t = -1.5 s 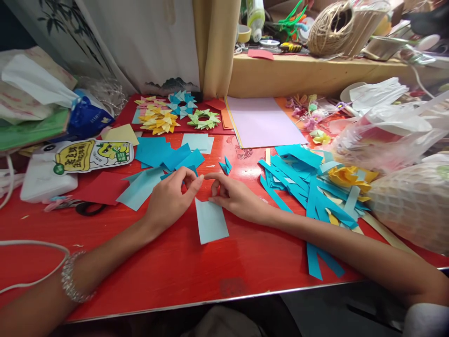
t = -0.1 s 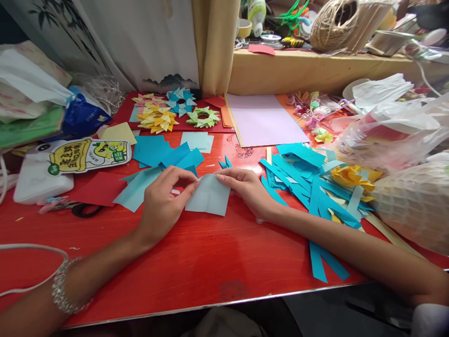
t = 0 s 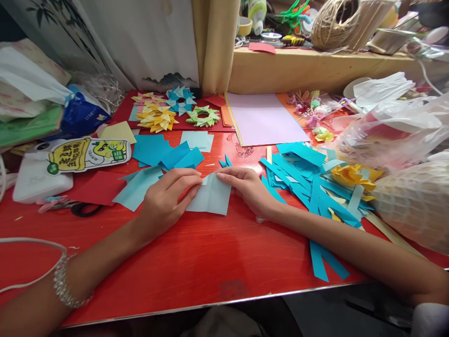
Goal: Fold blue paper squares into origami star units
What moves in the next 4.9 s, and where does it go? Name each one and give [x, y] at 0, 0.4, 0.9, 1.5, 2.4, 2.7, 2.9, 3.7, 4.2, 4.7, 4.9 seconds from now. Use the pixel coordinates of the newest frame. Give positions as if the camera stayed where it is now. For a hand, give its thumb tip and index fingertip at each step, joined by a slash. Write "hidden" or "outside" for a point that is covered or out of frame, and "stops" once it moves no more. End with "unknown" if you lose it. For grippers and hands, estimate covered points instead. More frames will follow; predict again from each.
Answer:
left hand: [197, 187]/[204, 183] [196, 185]/[202, 180] [194, 184]/[200, 182] [201, 197]/[212, 194] [200, 198]/[208, 196] [205, 184]/[204, 183] [207, 184]/[205, 190] [209, 185]/[205, 189] [208, 185]/[202, 195] [207, 183]/[206, 190] [206, 183]/[206, 189]
right hand: [218, 174]/[209, 174] [216, 178]/[205, 169] [215, 176]/[205, 176] [215, 177]/[209, 183] [211, 190]/[207, 187] [210, 191]/[205, 181] [209, 194]/[204, 178] [207, 198]/[199, 179] [211, 191]/[207, 176] [209, 194]/[204, 182] [209, 192]/[205, 188]

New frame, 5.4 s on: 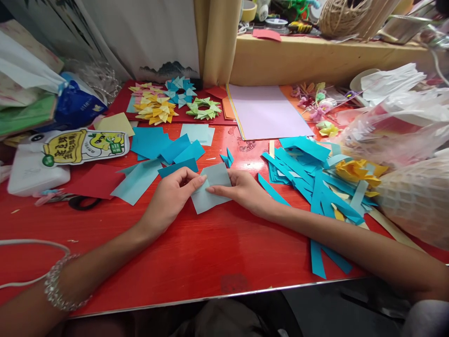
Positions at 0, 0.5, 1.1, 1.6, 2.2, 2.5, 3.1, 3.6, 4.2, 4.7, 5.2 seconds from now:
light blue origami paper square: [211, 188] [212, 189] [217, 186] [215, 186] [211, 193] [209, 195] [209, 195] [210, 198] [208, 204] [201, 184] [217, 181]
left hand: [207, 176]/[201, 186] [209, 177]/[202, 187] [210, 176]/[206, 184] [210, 178]/[204, 186] [202, 178]/[203, 183] [207, 178]/[203, 186] [209, 179]/[205, 188] [209, 178]/[206, 188] [210, 182]/[205, 192] [189, 160]/[188, 170] [206, 174]/[204, 179]
right hand: [208, 190]/[205, 186] [208, 189]/[211, 191] [210, 184]/[211, 182] [209, 185]/[211, 184] [221, 180]/[207, 170] [216, 177]/[212, 176] [211, 187]/[205, 186] [208, 190]/[203, 180] [207, 189]/[210, 196] [218, 169]/[217, 180] [219, 170]/[217, 174]

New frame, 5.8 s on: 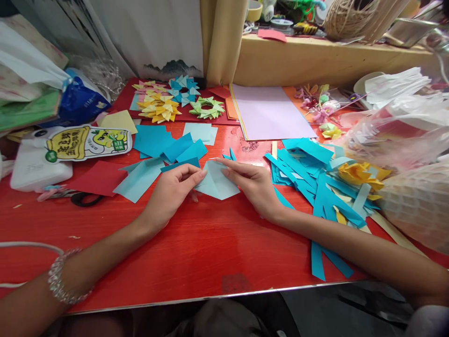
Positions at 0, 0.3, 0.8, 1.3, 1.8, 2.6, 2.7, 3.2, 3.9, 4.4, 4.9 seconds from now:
light blue origami paper square: [217, 182] [215, 186] [214, 189] [213, 190] [213, 188] [214, 194] [214, 196] [209, 193] [218, 169] [219, 172] [215, 177]
left hand: [208, 170]/[207, 179] [208, 171]/[207, 179] [211, 175]/[209, 183] [210, 173]/[208, 182] [210, 172]/[208, 180] [212, 175]/[210, 180] [214, 176]/[212, 181] [204, 171]/[201, 178] [215, 180]/[209, 184] [217, 183]/[208, 190] [213, 177]/[204, 182]
right hand: [226, 172]/[216, 161] [221, 174]/[213, 170] [218, 176]/[212, 166] [215, 184]/[207, 179] [217, 173]/[207, 180] [214, 183]/[204, 178] [213, 185]/[202, 175] [213, 184]/[216, 190] [215, 179]/[215, 180] [216, 180]/[219, 185] [218, 173]/[222, 182]

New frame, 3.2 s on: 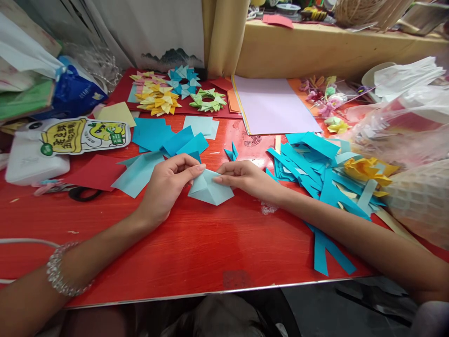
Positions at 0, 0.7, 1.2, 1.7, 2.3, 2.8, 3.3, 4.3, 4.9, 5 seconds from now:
light blue origami paper square: [210, 188] [219, 164] [221, 167] [217, 172] [217, 174] [216, 182] [214, 183] [216, 179] [214, 179] [211, 172]
left hand: [205, 165]/[202, 173] [217, 175]/[211, 179] [219, 178]/[209, 185] [214, 171]/[205, 177] [207, 164]/[208, 158] [211, 165]/[211, 165] [214, 171]/[213, 169] [208, 163]/[212, 165] [209, 167]/[209, 172] [205, 163]/[205, 168]
right hand: [214, 179]/[217, 185] [216, 174]/[216, 175] [217, 175]/[221, 180] [220, 168]/[224, 177] [226, 162]/[219, 157] [224, 167]/[216, 167] [220, 167]/[213, 171] [220, 167]/[220, 172] [221, 166]/[216, 170] [219, 170]/[212, 167]

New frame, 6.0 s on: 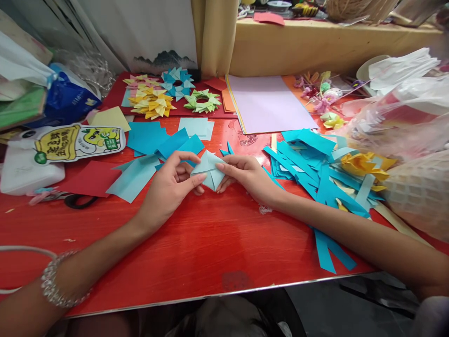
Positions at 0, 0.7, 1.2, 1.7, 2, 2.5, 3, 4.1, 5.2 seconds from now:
light blue origami paper square: [210, 170] [211, 173] [209, 174] [210, 175] [206, 174] [201, 173] [203, 182] [201, 190] [209, 172]
left hand: [208, 174]/[202, 163] [206, 169]/[201, 168] [205, 169]/[204, 167] [206, 172]/[208, 165] [196, 168]/[203, 165] [199, 165]/[201, 152] [203, 169]/[201, 169] [203, 175]/[206, 168] [210, 176]/[207, 183]
right hand: [216, 165]/[213, 173] [218, 167]/[214, 158] [217, 169]/[213, 172] [218, 170]/[212, 167] [221, 170]/[207, 166] [217, 180]/[204, 177] [209, 187]/[213, 189] [209, 178]/[211, 186] [213, 171]/[218, 175]

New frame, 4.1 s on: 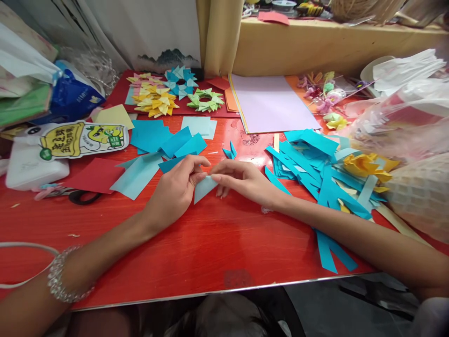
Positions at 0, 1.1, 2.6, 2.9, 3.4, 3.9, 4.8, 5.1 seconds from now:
light blue origami paper square: [203, 188] [211, 171] [213, 167] [213, 168] [212, 172] [213, 171] [206, 174] [208, 183]
left hand: [206, 173]/[209, 167] [213, 174]/[209, 181] [204, 170]/[210, 170] [211, 172]/[211, 167] [214, 172]/[211, 178] [217, 178]/[212, 178] [213, 172]/[205, 184] [214, 174]/[204, 190]
right hand: [212, 176]/[214, 184] [216, 170]/[220, 174] [220, 166]/[218, 167] [218, 168]/[222, 163] [216, 172]/[215, 175] [216, 169]/[216, 173] [208, 187]/[213, 196] [211, 192]/[220, 207]

